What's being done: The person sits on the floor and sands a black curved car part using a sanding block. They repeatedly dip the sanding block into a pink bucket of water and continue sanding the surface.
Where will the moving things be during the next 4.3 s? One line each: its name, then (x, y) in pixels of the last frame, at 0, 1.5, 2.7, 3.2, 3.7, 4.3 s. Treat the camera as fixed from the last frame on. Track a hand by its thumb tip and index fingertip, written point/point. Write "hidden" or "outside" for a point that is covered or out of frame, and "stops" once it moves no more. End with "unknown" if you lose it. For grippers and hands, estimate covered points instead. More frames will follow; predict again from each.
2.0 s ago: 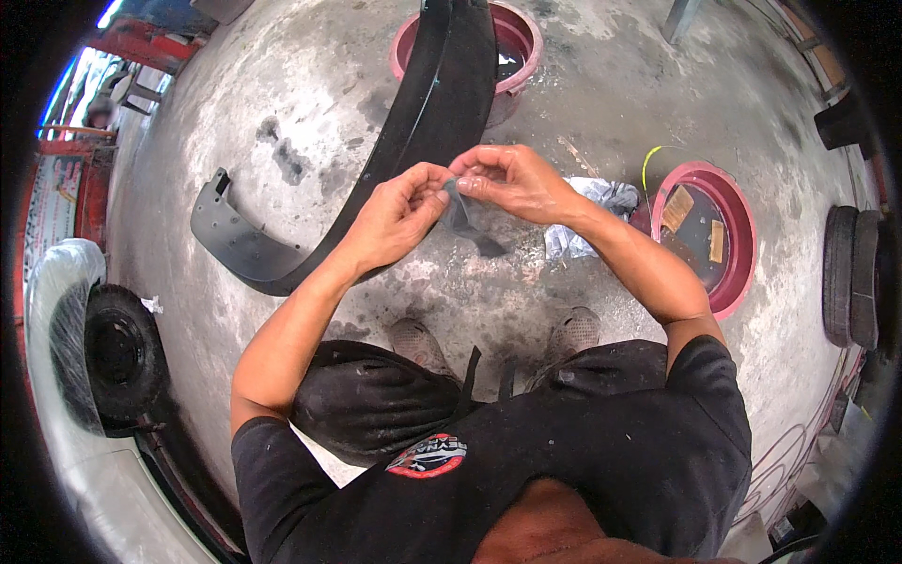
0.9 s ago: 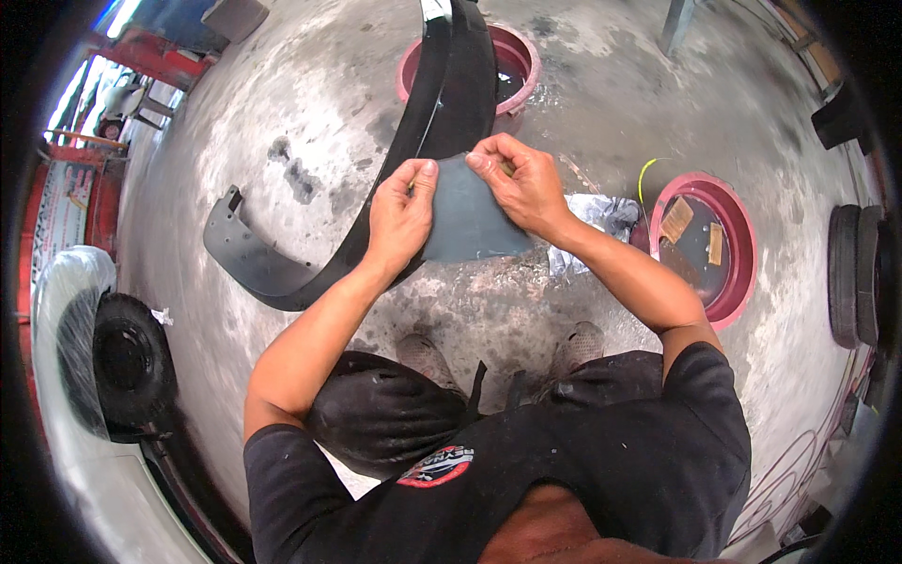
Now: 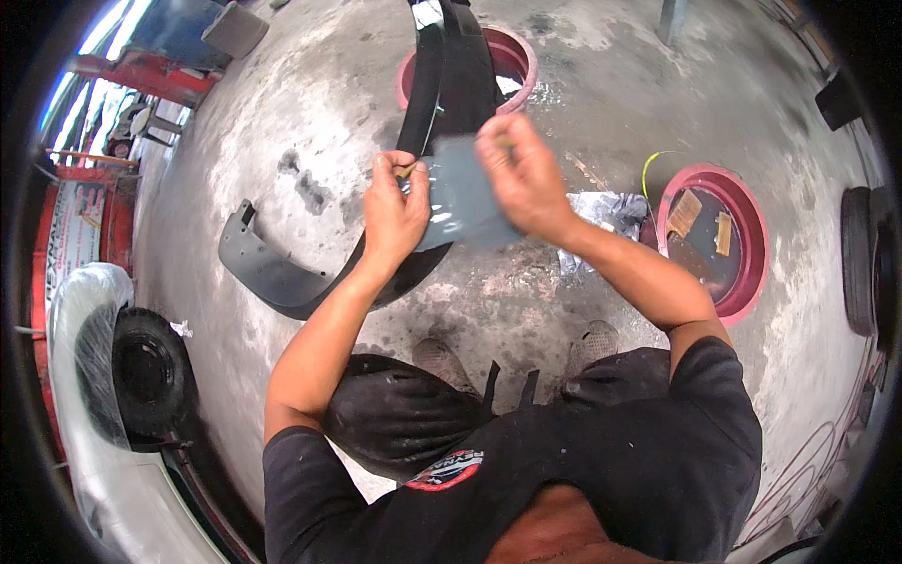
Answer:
grey sandpaper with yellow backing: (462, 195) (472, 195) (457, 205) (453, 211) (456, 224) (448, 200)
left hand: (418, 167)/(409, 163) (465, 204)/(475, 194) (431, 202)/(448, 187) (433, 194)/(450, 188) (442, 200)/(439, 201) (441, 189)/(424, 167)
right hand: (481, 143)/(483, 136) (477, 161)/(493, 156) (475, 204)/(476, 176) (475, 196)/(468, 179) (474, 206)/(461, 184) (472, 192)/(461, 180)

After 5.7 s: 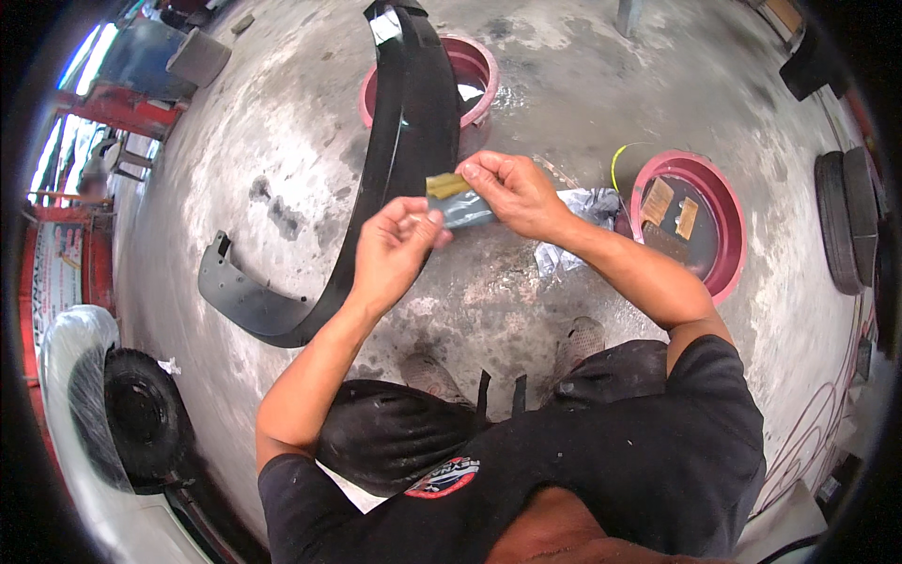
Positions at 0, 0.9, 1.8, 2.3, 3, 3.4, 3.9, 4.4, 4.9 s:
grey sandpaper with yellow backing: (459, 200) (444, 212) (445, 228) (443, 201) (432, 213) (597, 153) (697, 218) (592, 216) (586, 229)
black curved fender flare: (378, 192) (378, 192) (378, 192) (378, 192) (378, 192) (378, 192) (394, 229) (396, 229) (390, 239)
left hand: (440, 218)/(440, 210) (441, 250)/(429, 227) (443, 243)/(434, 225) (446, 223)/(442, 203) (427, 232)/(429, 231) (419, 226)/(405, 193) (381, 269)/(360, 224) (381, 277)/(364, 243) (370, 299)/(351, 266)
right hand: (460, 178)/(460, 183) (455, 228)/(435, 175) (453, 219)/(445, 207) (458, 202)/(449, 194) (481, 171)/(459, 201) (620, 187)/(603, 152) (697, 212)/(694, 206) (584, 237)/(581, 215) (582, 248)/(575, 226)

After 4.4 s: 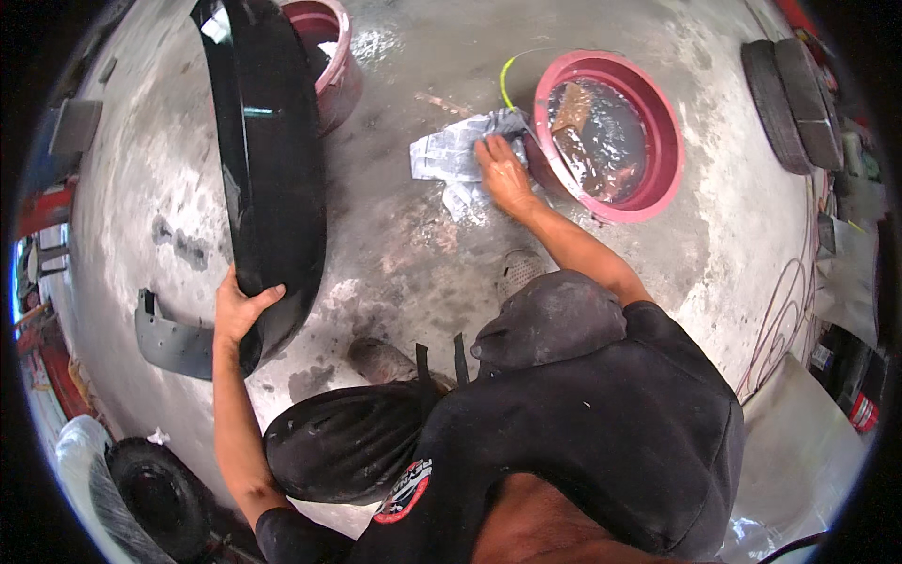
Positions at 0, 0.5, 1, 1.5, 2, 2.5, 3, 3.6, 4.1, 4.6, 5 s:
grey sandpaper with yellow backing: (490, 141) (489, 156) (380, 118) (290, 42) (285, 12) (226, 27) (228, 19) (267, 53) (256, 36) (241, 80) (284, 62)
black curved fender flare: (279, 233) (279, 245) (281, 242) (286, 235) (283, 190) (268, 176) (274, 181) (273, 199) (273, 194) (272, 214) (274, 208)
left hand: (281, 290)/(255, 258) (282, 316)/(253, 287) (279, 288)/(229, 250) (258, 45)/(227, 55) (225, 52)/(219, 52) (219, 67)/(208, 64) (220, 63)/(213, 58) (210, 67)/(202, 75) (215, 60)/(209, 68) (210, 73)/(210, 73) (210, 71)/(210, 72)
right hand: (488, 166)/(478, 143) (490, 177)/(475, 156) (390, 131)/(374, 101) (302, 60)/(290, 31) (283, 39)/(289, 20) (228, 54)/(234, 26) (225, 32)/(229, 10) (258, 87)/(270, 56) (252, 61)/(261, 31) (251, 114)/(247, 78) (274, 64)/(285, 58)

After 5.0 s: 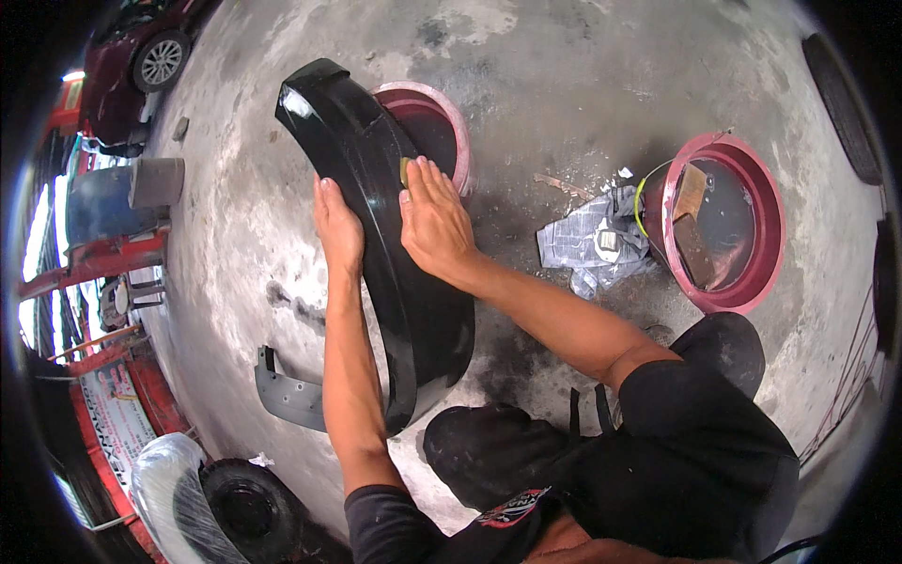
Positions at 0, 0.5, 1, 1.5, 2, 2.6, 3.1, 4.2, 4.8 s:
grey sandpaper with yellow backing: (409, 172) (387, 111) (407, 287) (344, 138) (356, 165) (436, 251) (428, 260) (353, 160) (403, 179)
black curved fender flare: (423, 313) (426, 305) (408, 318) (427, 307) (425, 317) (401, 322) (401, 332) (421, 318) (435, 340)
left hand: (326, 181)/(322, 173) (328, 175)/(325, 165) (324, 177)/(321, 161) (327, 171)/(327, 154) (323, 179)/(323, 163) (356, 166)/(342, 172) (334, 171)/(328, 183) (320, 176)/(336, 179) (413, 321)/(363, 282)
right hand: (400, 177)/(408, 166) (391, 129)/(395, 117) (408, 288)/(393, 249) (368, 190)/(357, 147) (377, 218)/(368, 175) (426, 283)/(442, 240) (422, 296)/(429, 254) (367, 206)/(359, 165) (410, 193)/(405, 161)

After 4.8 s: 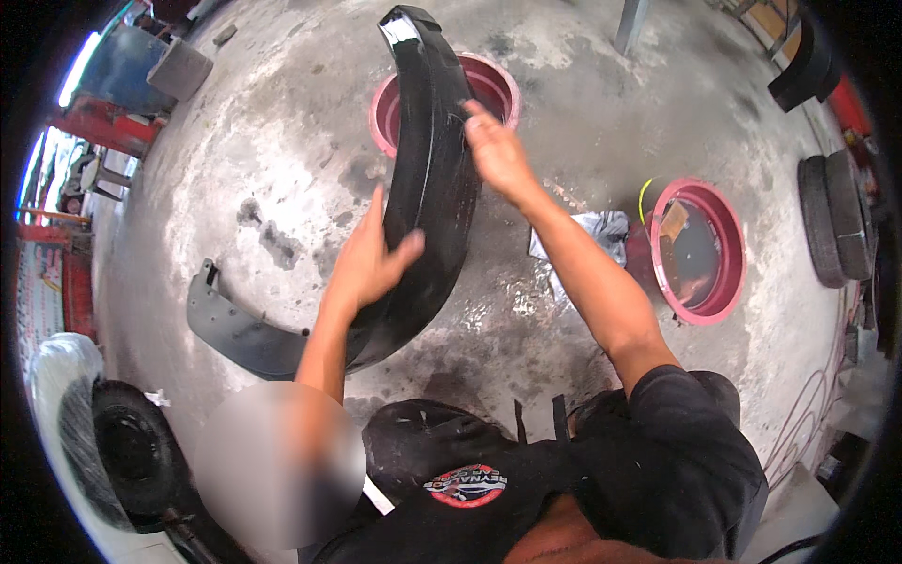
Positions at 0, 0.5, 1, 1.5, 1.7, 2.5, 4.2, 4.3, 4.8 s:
grey sandpaper with yellow backing: (468, 111) (392, 251) (403, 164) (401, 217) (424, 92) (423, 122) (396, 16) (405, 70) (428, 113)
black curved fender flare: (427, 268) (402, 279) (407, 272) (407, 275) (421, 268) (409, 267) (425, 261) (417, 267) (415, 273)
left hand: (417, 238)/(379, 190) (417, 308)/(373, 266) (422, 307)/(378, 267) (417, 310)/(374, 267) (422, 308)/(380, 265) (413, 309)/(372, 272) (426, 309)/(384, 270) (420, 310)/(377, 271) (427, 303)/(382, 278)
right hand: (473, 120)/(472, 102) (411, 264)/(387, 240) (428, 188)/(406, 159) (422, 222)/(397, 196) (431, 138)/(414, 108) (426, 129)/(416, 93) (402, 32)/(396, 16) (415, 88)/(404, 65) (435, 141)/(423, 108)

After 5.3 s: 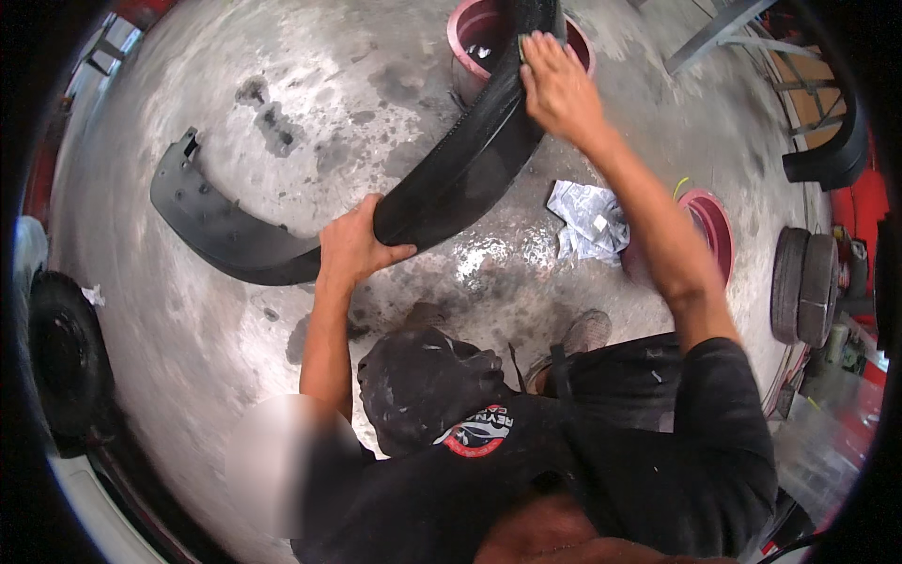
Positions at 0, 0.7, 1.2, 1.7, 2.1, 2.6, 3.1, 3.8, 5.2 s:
grey sandpaper with yellow backing: (528, 48) (438, 132) (505, 104) (460, 163) (539, 79) (475, 163) (460, 129) (537, 77) (566, 122)
black curved fender flare: (423, 204) (409, 215) (422, 208) (418, 210) (424, 206) (425, 207) (421, 209) (435, 204) (473, 185)
left hand: (410, 246)/(380, 199) (405, 250)/(377, 204) (410, 248)/(384, 201) (409, 249)/(383, 200) (414, 249)/(387, 198) (411, 250)/(386, 198) (409, 252)/(383, 201) (413, 250)/(389, 198) (474, 217)/(434, 176)
right hand: (525, 71)/(528, 39) (447, 166)/(434, 132) (498, 139)/(498, 103) (474, 189)/(467, 154) (537, 114)/(535, 77) (484, 192)/(473, 161) (471, 160)/(455, 129) (546, 110)/(538, 82) (556, 138)/(568, 119)

